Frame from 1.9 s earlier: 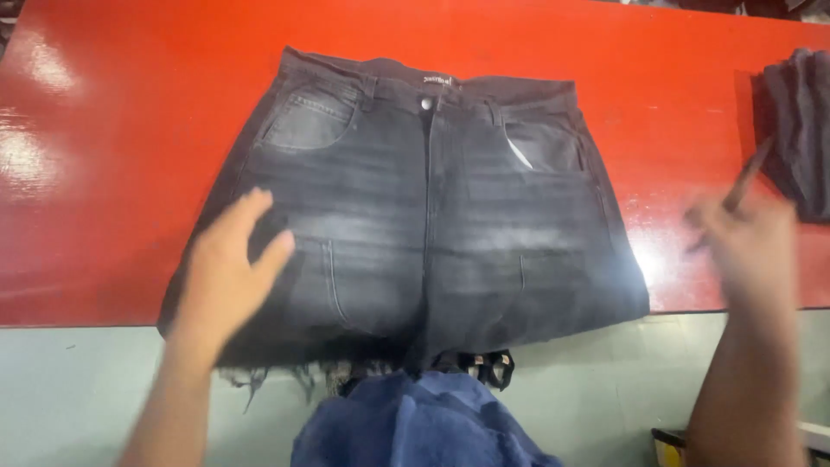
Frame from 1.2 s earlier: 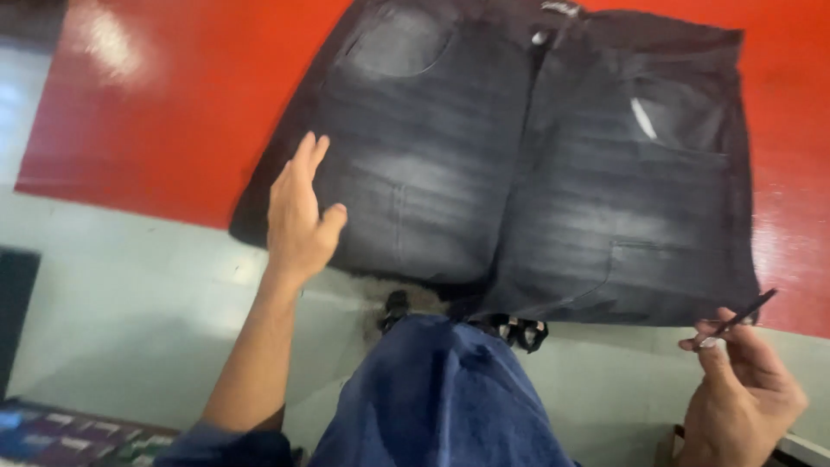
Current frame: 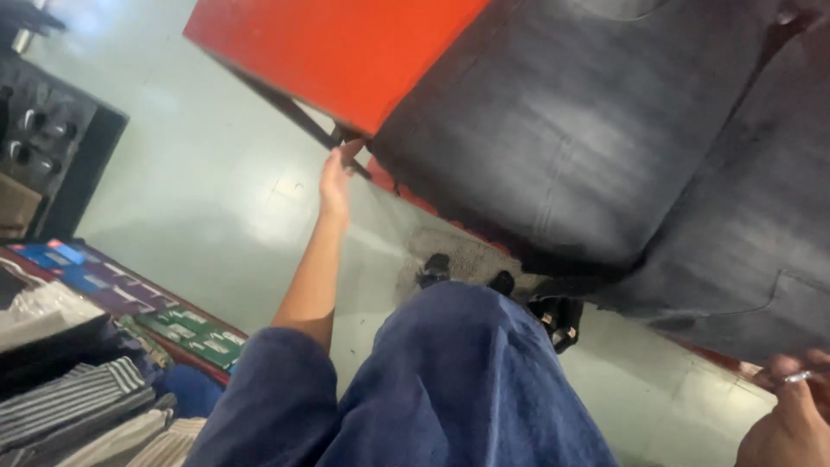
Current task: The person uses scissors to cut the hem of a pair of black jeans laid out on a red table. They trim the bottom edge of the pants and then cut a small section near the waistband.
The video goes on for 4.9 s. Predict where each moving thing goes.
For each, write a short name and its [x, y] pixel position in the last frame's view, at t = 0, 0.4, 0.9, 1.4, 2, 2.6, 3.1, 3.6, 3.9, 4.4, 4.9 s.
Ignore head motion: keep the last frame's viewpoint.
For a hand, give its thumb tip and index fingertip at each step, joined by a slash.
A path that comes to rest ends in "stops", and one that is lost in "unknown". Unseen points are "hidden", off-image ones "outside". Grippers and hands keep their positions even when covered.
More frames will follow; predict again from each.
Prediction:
black denim shorts: [648, 162] [648, 162] [614, 192] [578, 192] [570, 200] [591, 215] [590, 222] [560, 219] [553, 213] [582, 222] [582, 222]
metal scissors: [798, 377] [733, 366] [476, 308] [394, 251] [389, 251] [430, 310] [445, 310] [412, 256] [408, 253] [424, 281] [456, 326]
left hand: [338, 154]/[354, 141] [397, 201]/[401, 199] [383, 217]/[388, 228] [382, 242]/[382, 240] [376, 249]/[380, 263] [369, 253]/[387, 231] [419, 215]/[417, 231] [402, 250]/[406, 264] [402, 251]/[400, 267] [400, 244]/[389, 272] [417, 222]/[420, 217]
right hand: [772, 356]/[794, 352] [709, 354]/[731, 347] [477, 341]/[473, 323] [402, 271]/[401, 267] [397, 273]/[398, 266] [425, 336]/[431, 329] [435, 334]/[442, 326] [416, 277]/[421, 277] [417, 271]/[419, 267] [427, 306]/[432, 293] [451, 353]/[456, 346]

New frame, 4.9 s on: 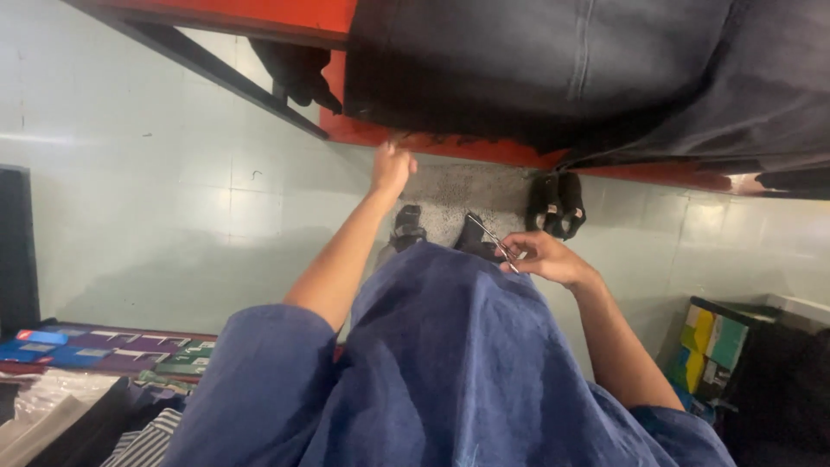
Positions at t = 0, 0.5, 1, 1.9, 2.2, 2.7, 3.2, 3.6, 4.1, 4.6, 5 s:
black denim shorts: [610, 78] [615, 74] [594, 68] [607, 69] [617, 74] [613, 79] stops
metal scissors: [494, 241] [502, 216] [466, 176] [484, 209] [509, 231] [512, 203] [511, 195] [509, 203] [520, 203] [499, 194] [499, 196]
left hand: [407, 155]/[407, 149] [453, 158]/[448, 172] [441, 181]/[451, 201] [446, 185]/[448, 209] [445, 182]/[452, 197] [444, 195]/[448, 181] [446, 177]/[455, 173] [460, 166]/[470, 158] [472, 183]/[465, 196] [467, 191]/[462, 208] [488, 190]/[481, 200]
right hand: [500, 269]/[501, 261] [507, 243]/[510, 238] [485, 194]/[488, 195] [496, 233]/[490, 222] [515, 257]/[517, 250] [521, 230]/[519, 226] [522, 221]/[517, 214] [523, 229]/[516, 223] [530, 225]/[524, 219] [513, 218]/[507, 208] [514, 220]/[510, 212]

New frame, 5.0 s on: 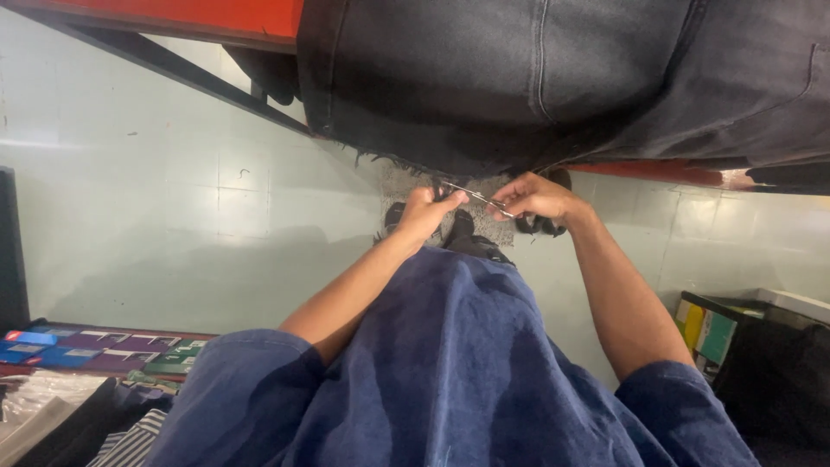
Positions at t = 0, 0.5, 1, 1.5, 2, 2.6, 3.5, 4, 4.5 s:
black denim shorts: [584, 80] [583, 82] [581, 82] [585, 83] [612, 53] stops
metal scissors: [479, 197] [477, 198] [479, 200] [463, 199] [477, 224] [510, 269] [636, 388] [685, 373] [752, 385]
bunch of black thread trimmings: hidden [442, 202] [439, 204] [440, 208] [422, 217] [430, 238] [778, 244] hidden hidden
left hand: [467, 192]/[461, 201] [461, 200]/[460, 218] [455, 200]/[457, 218] [457, 203]/[452, 226] [432, 219]/[421, 241] [444, 219]/[429, 248] [798, 239]/[770, 256] unknown
right hand: [493, 221]/[490, 213] [493, 217]/[486, 209] [497, 223]/[489, 209] [482, 217]/[476, 204] [493, 246]/[481, 231] [504, 297]/[500, 290] [619, 398]/[616, 394] [669, 377]/[665, 375] [731, 385]/[728, 383]

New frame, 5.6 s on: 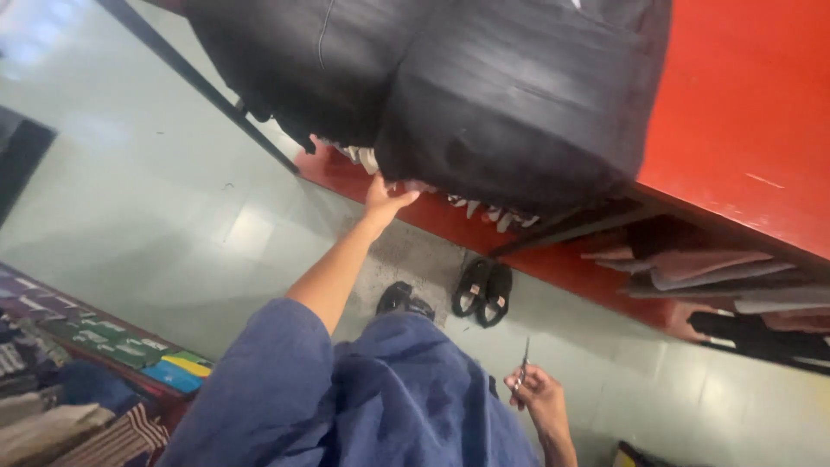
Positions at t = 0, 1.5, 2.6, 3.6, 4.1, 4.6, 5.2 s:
black denim shorts: [447, 91] [490, 137] [489, 133] [428, 89] stops
metal scissors: [523, 367] [422, 257] [404, 243] [473, 299] [574, 381] [644, 445] [591, 341]
left hand: [416, 194]/[392, 172] [394, 248]/[399, 255] [387, 253]/[391, 265] [424, 260]/[420, 261] outside unknown
right hand: [507, 379]/[514, 378] [432, 279]/[434, 274] [412, 261]/[419, 262] [469, 323]/[469, 316] [562, 409]/[556, 400] [625, 453]/[618, 451] [575, 358]/[579, 355]

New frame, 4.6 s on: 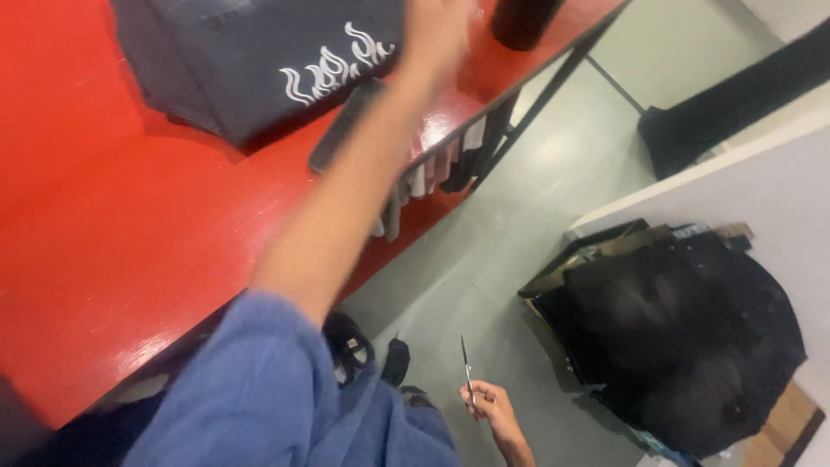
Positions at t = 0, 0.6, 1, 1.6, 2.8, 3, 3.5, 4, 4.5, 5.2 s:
black denim shorts: [23, 428] [23, 428] [23, 428] [127, 386] [122, 378] outside stops
metal scissors: [468, 372] [356, 379] [300, 454] outside outside outside [295, 431] [427, 365] [462, 325] [348, 337]
right hand: [464, 399]/[462, 400] [364, 403]/[363, 398] outside/[303, 462] outside outside outside [305, 441]/[305, 438] [423, 382]/[426, 391] [455, 338]/[465, 350] [364, 352]/[363, 356]

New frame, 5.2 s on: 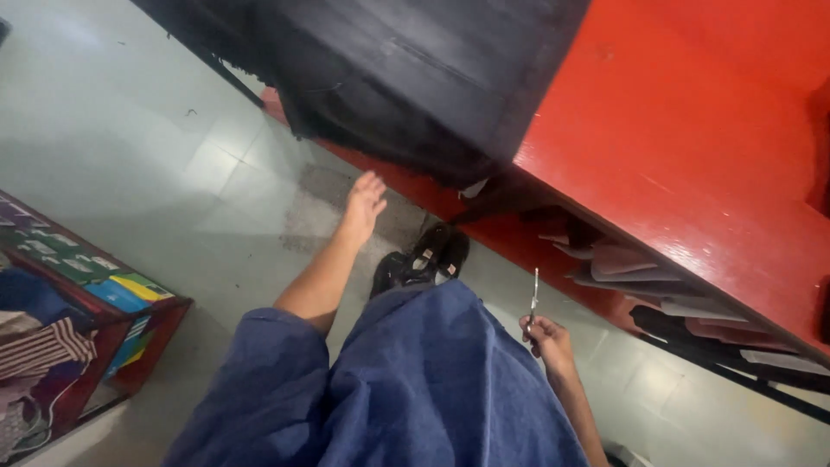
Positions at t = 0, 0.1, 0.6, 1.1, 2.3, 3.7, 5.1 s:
black denim shorts: [389, 71] [389, 71] [416, 103] [422, 128] [432, 140] [435, 136] [438, 129]
metal scissors: [533, 306] [515, 304] [476, 295] [446, 279] [410, 252] [397, 239] [395, 228]
left hand: [381, 201]/[372, 174] [395, 183]/[371, 155] [437, 201]/[432, 203] [419, 238]/[415, 246] [399, 240]/[407, 266] [397, 246]/[398, 273] [387, 244]/[388, 267]
right hand: [526, 327]/[520, 325] [510, 327]/[505, 325] [466, 321]/[466, 311] [450, 302]/[451, 302] [413, 274]/[418, 279] [397, 259]/[399, 259] [400, 248]/[402, 250]

